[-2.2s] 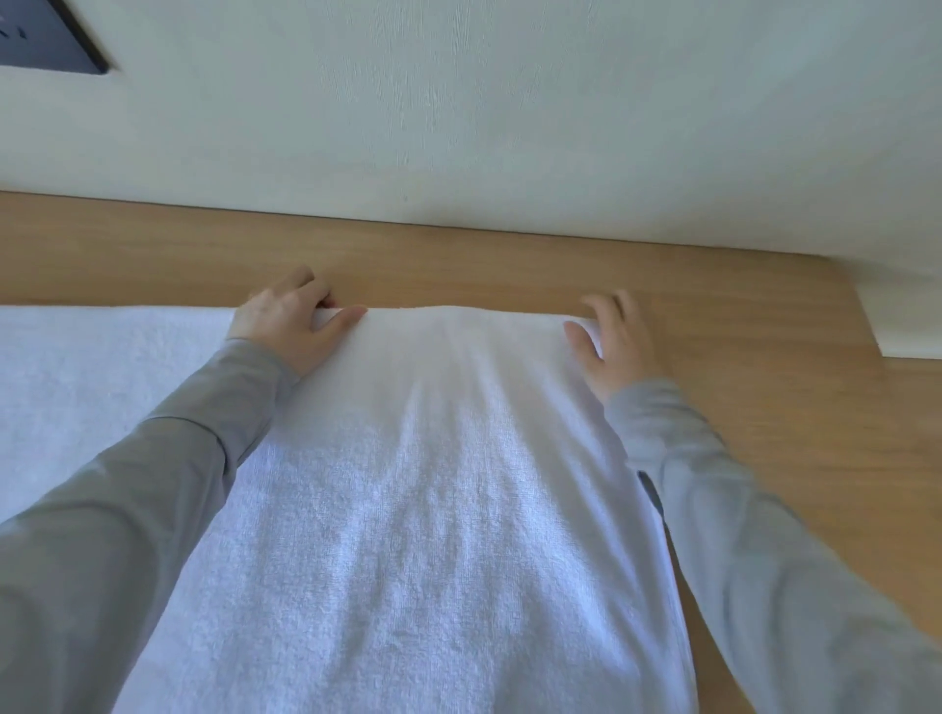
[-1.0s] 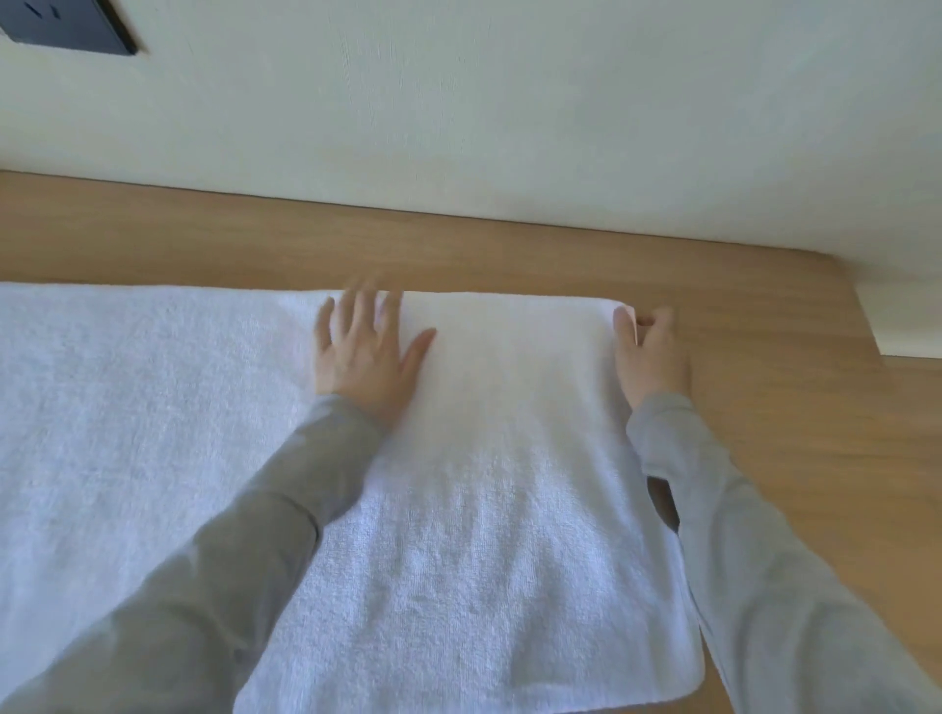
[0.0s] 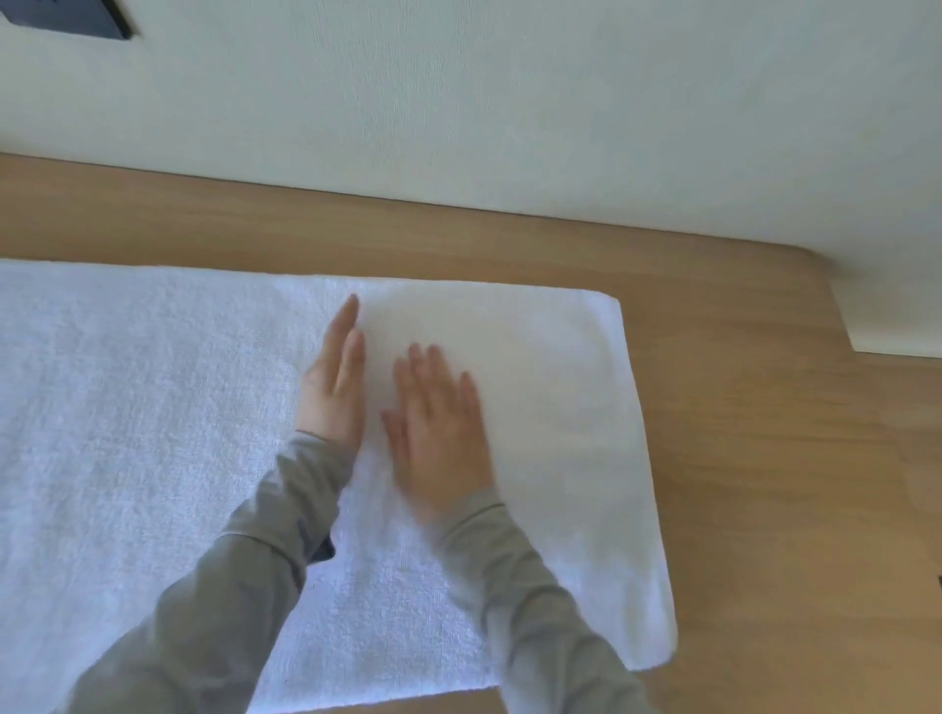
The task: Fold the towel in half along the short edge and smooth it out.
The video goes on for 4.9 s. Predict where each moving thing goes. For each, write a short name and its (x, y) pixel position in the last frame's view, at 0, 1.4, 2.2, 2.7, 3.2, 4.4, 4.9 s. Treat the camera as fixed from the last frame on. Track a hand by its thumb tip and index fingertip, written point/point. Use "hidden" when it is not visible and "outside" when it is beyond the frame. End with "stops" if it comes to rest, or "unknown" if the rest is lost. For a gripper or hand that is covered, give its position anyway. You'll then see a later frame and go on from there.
white towel with embossed lettering: (191, 464) (191, 464) (191, 464) (191, 464) (276, 469) (306, 489) (208, 554)
left hand: (368, 334)/(361, 298) (326, 379)/(296, 326) (438, 509)/(394, 428) (458, 491)/(387, 443) (573, 609)/(534, 661) outside/(569, 675) outside
right hand: (390, 407)/(403, 362) (362, 508)/(388, 440) (598, 609)/(626, 537) (624, 358)/(624, 317) (555, 299)/(554, 284) (551, 198)/(533, 180) (228, 109)/(189, 52)

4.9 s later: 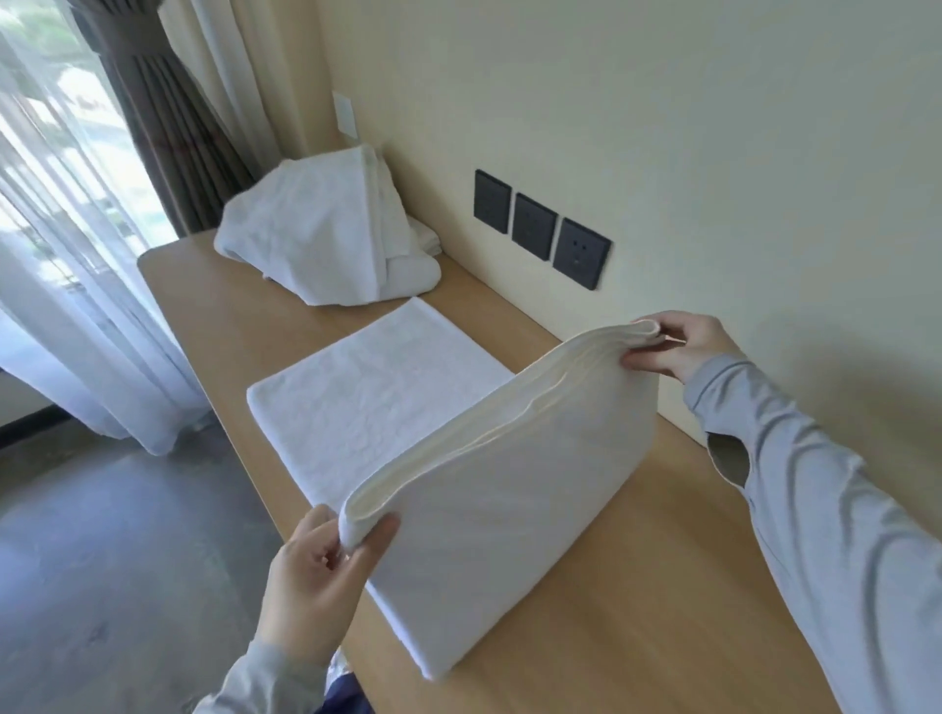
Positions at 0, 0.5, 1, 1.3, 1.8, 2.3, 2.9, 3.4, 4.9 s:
white towel with embossed lettering: (486, 523) (389, 400) (381, 413) (383, 399) (399, 405) (393, 396) (388, 405) stops
left hand: (394, 526)/(346, 579) (250, 382)/(255, 402) (266, 386)/(260, 408) (283, 359)/(274, 352) (301, 374)/(286, 363) (275, 360)/(267, 372) (275, 372)/(263, 372) (295, 355)/(297, 347) (385, 428)/(367, 415)
right hand: (628, 360)/(629, 334) (446, 249)/(456, 251) (421, 294)/(432, 297) (413, 301)/(403, 290) (389, 319)/(399, 311) (383, 310)/(390, 297) (406, 299)/(411, 292) (388, 290)/(396, 282) (390, 436)/(394, 411)

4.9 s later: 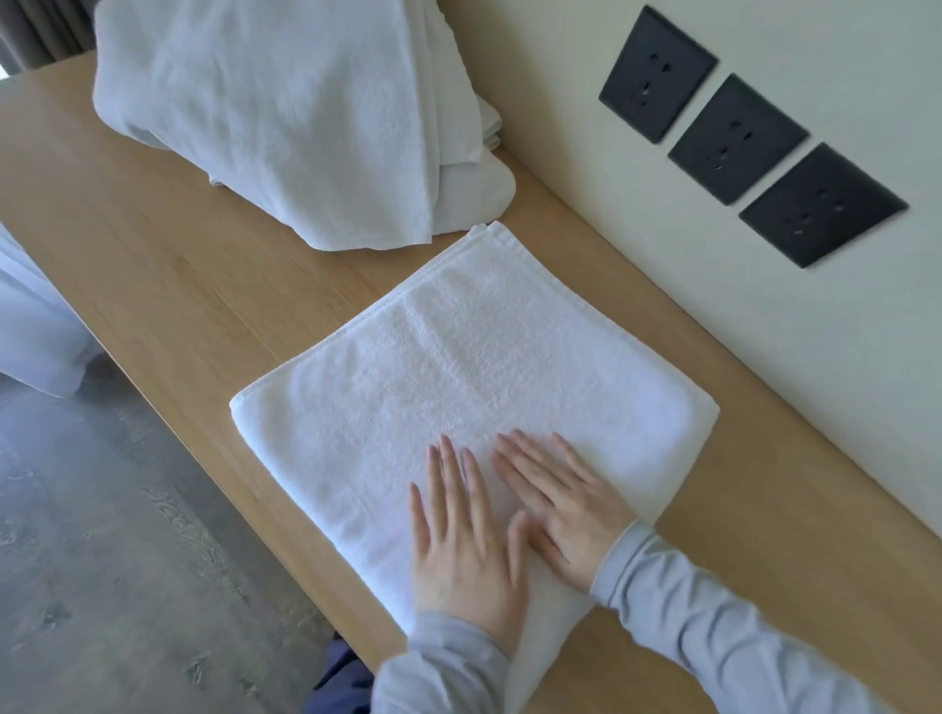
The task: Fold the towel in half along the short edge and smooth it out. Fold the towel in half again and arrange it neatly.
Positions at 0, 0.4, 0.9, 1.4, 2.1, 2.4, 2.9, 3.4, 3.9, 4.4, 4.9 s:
white towel with embossed lettering: (478, 420) (478, 420) (480, 439) (475, 447) (646, 532) (606, 557) (626, 545) (626, 545) (626, 545) (622, 542) (618, 551)
left hand: (518, 509)/(462, 463) (518, 544)/(464, 492) (357, 498)/(280, 509) (347, 483)/(309, 499) (574, 350)/(559, 324) (550, 382)/(527, 353) (583, 464)/(586, 407) (651, 424)/(663, 374) (617, 511)/(624, 439) (442, 607)/(489, 514) (371, 586)/(490, 525)
right hand: (514, 508)/(502, 452) (666, 410)/(663, 363) (587, 314)/(598, 307) (566, 319)/(600, 309) (822, 596)/(824, 631) (758, 663)/(765, 689) (688, 553)/(724, 521) (723, 498)/(765, 473) (715, 594)/(759, 561) outside outside

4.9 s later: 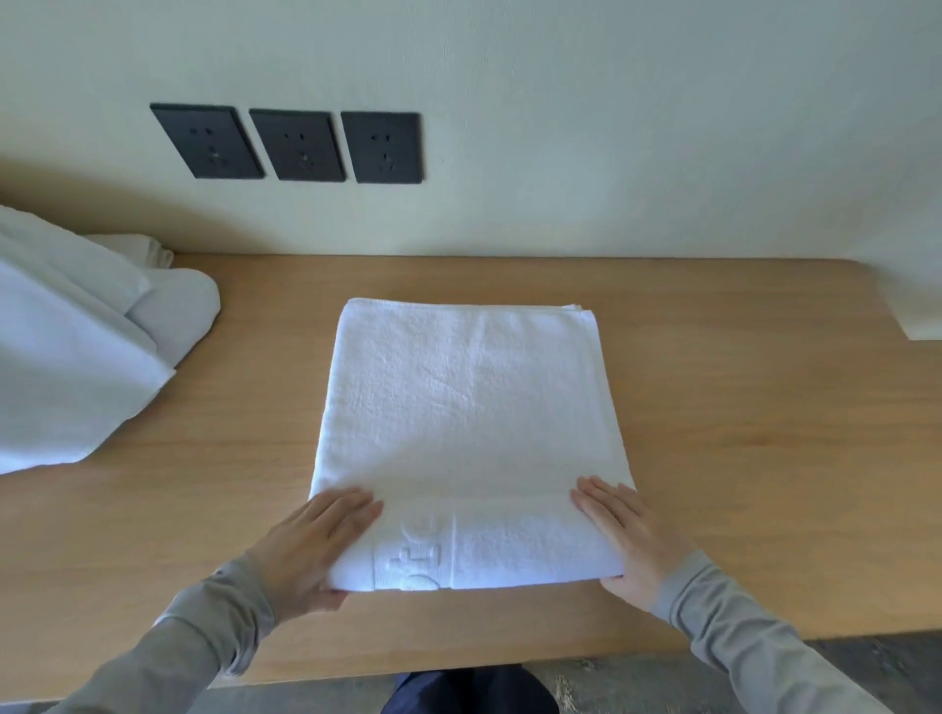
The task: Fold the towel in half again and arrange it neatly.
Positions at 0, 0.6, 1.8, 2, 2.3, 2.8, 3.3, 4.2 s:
white towel with embossed lettering: (471, 442) (479, 348) (466, 335) (474, 338) (470, 312) (470, 312) (470, 312) (471, 324)
left hand: (334, 625)/(377, 509) (344, 324)/(346, 298) (364, 297)/(344, 295) (373, 281)/(341, 251) (481, 315)/(461, 274) (423, 311)/(407, 267) (393, 318)/(365, 277) (465, 422)/(472, 323)
right hand: (604, 588)/(578, 503) (615, 339)/(625, 310) (570, 284)/(589, 291) (568, 283)/(592, 293) (574, 256)/(591, 240) (507, 315)/(526, 279) (545, 322)/(558, 295) (495, 423)/(488, 323)

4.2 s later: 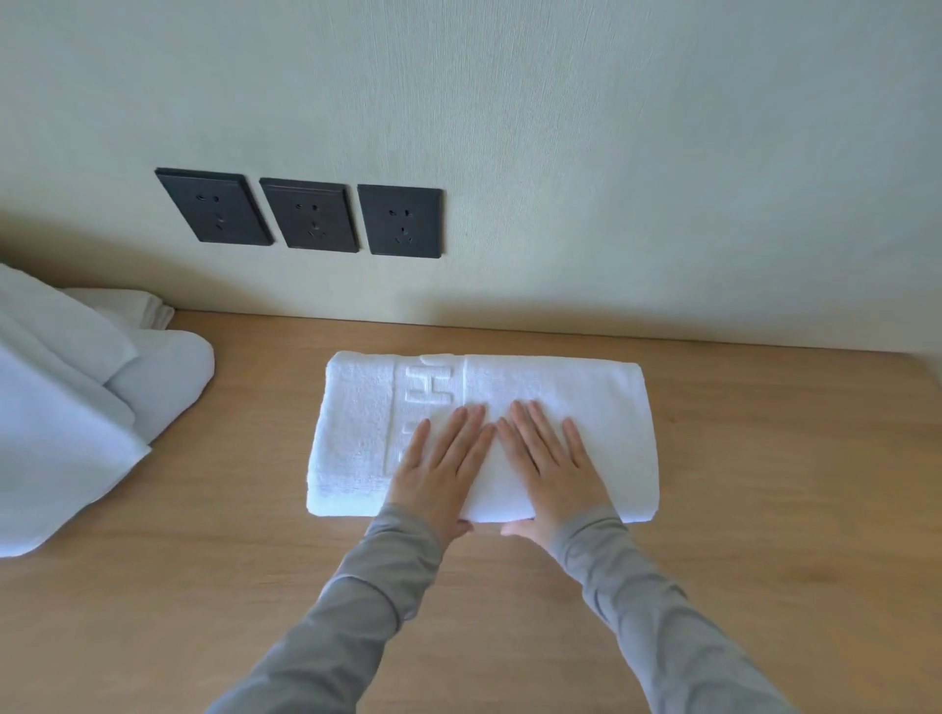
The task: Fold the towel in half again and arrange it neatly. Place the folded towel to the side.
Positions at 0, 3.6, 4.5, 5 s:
white towel with embossed lettering: (486, 427) (892, 386) (936, 385) (936, 385)
left hand: (471, 531)/(487, 419) (841, 384)/(838, 441) (659, 220)/(625, 142) outside
right hand: (507, 534)/(505, 416) outside (884, 217)/(915, 143) (404, 66)/outside

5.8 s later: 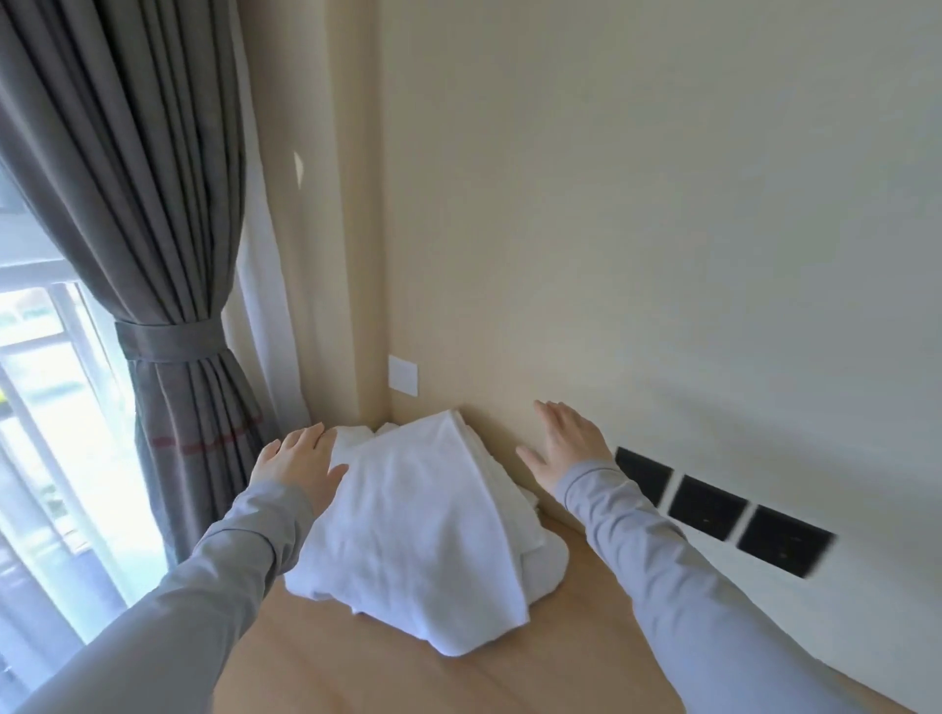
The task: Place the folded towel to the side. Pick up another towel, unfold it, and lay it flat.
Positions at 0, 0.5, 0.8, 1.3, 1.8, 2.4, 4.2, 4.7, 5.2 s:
white towel: (419, 530) (419, 530) (409, 540) (411, 539) (445, 466) (722, 618) outside outside outside
left hand: (345, 452)/(330, 416) (303, 472)/(288, 458) (317, 477)/(289, 478) (310, 473)/(303, 482) (363, 366)/(359, 356) (636, 476)/(628, 468) (612, 593)/(633, 583) (609, 660)/(588, 627) (607, 694)/(571, 686)
right hand: (520, 440)/(537, 394) (439, 446)/(462, 421) (447, 447)/(473, 430) (436, 437)/(460, 450) (516, 384)/(519, 386) (881, 510)/(892, 523) outside unknown

